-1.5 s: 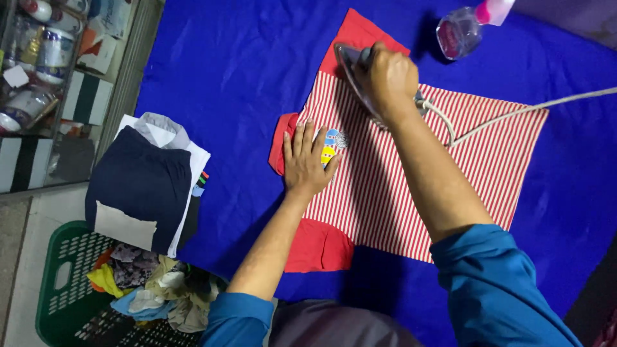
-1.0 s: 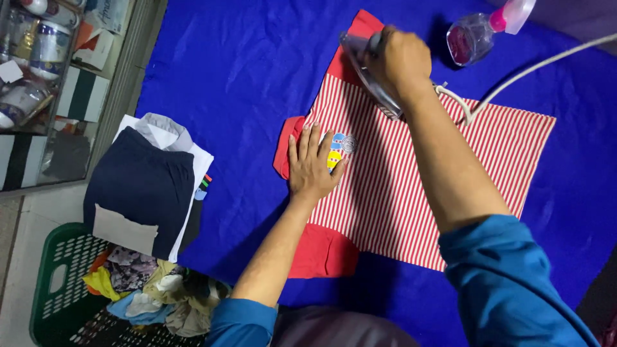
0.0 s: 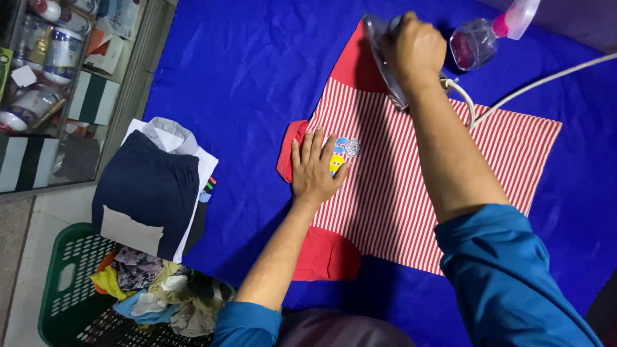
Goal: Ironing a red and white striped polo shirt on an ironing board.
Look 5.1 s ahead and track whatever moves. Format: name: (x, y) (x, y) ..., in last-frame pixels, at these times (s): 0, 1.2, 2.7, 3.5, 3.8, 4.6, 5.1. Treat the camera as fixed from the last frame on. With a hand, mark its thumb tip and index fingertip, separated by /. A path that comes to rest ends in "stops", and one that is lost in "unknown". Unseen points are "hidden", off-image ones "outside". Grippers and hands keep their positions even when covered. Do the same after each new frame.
grey corded clothes iron: (400, 62) (355, 224) (336, 230) (341, 237) (341, 242) (327, 233) (343, 240)
left hand: (346, 164)/(331, 134) (339, 282)/(336, 266) (342, 295)/(338, 288) (294, 262)/(289, 265) (293, 265)/(286, 268) (293, 263)/(288, 265) (293, 265)/(282, 265)
right hand: (381, 31)/(408, 28) (332, 224)/(351, 206) (324, 250)/(324, 232) (343, 267)/(331, 254) (350, 278)/(334, 263) (308, 247)/(314, 232) (344, 271)/(331, 255)

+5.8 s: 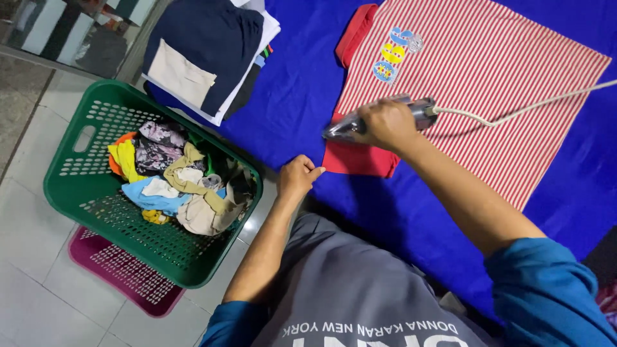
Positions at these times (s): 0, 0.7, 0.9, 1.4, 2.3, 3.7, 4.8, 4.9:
grey corded clothes iron: (379, 120) (364, 141) (367, 150) (359, 153) (383, 150) (383, 153) (420, 44) (420, 42)
left hand: (323, 168)/(311, 170) (324, 168)/(312, 170) (324, 167)/(311, 170) (294, 146)/(295, 149) (328, 164)/(308, 165) (309, 149)/(298, 157) (344, 140)/(331, 135) (344, 142)/(330, 136)
right hand: (351, 136)/(368, 118) (338, 131)/(364, 124) (344, 140)/(369, 136) (331, 146)/(356, 140) (362, 137)/(388, 140) (358, 143)/(383, 141) (393, 35)/(416, 31) (394, 35)/(417, 27)

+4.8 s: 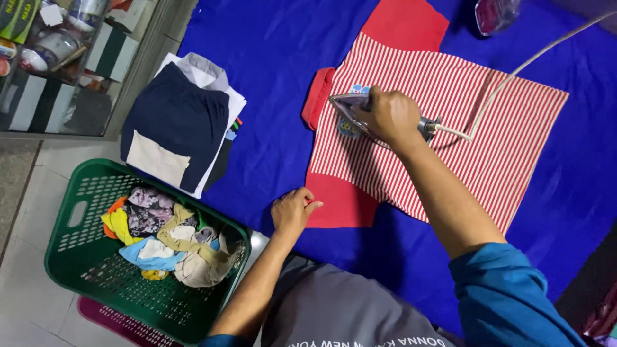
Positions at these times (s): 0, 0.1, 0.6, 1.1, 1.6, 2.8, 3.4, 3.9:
grey corded clothes iron: (380, 117) (379, 114) (402, 90) (410, 52) (423, 40) (549, 140) (426, 193) (513, 226)
left hand: (322, 203)/(309, 198) (322, 204)/(309, 198) (313, 210)/(309, 201) (369, 119)/(359, 94) (368, 117)/(356, 84) (368, 113)/(356, 84) (359, 160)/(348, 133) (360, 166)/(349, 137)
right hand: (353, 111)/(375, 104) (354, 111)/(375, 101) (375, 83)/(397, 76) (380, 39)/(408, 30) (404, 24)/(428, 17) (549, 118)/(572, 129) (392, 172)/(411, 174) (502, 198)/(523, 205)

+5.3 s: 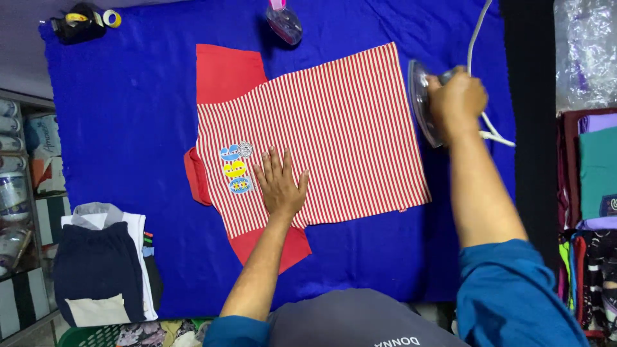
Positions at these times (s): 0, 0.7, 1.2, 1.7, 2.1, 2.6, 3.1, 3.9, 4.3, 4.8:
grey corded clothes iron: (436, 102) (480, 59) (469, 53) stops
red and white striped polo shirt: (304, 147) (304, 147) (304, 147) (295, 156) (301, 153) (297, 134) (291, 129) (283, 133) (299, 130) (284, 135)
left hand: (306, 171)/(284, 150) (303, 173)/(281, 152) (300, 208)/(282, 187) (276, 272)/(265, 253) (248, 243)/(246, 236) (244, 165)/(232, 158) (289, 188)/(290, 181) (213, 209)/(205, 211) (220, 204)/(212, 207) (211, 203)/(204, 206)
right hand: (428, 79)/(455, 78) (498, 67)/(505, 65) (387, 172)/(394, 167) (406, 204)/(406, 192) (419, 186)/(418, 183) (398, 141)/(403, 139) (394, 146)/(403, 132) (380, 149)/(386, 137) (409, 137)/(417, 132) (397, 142)/(415, 138)

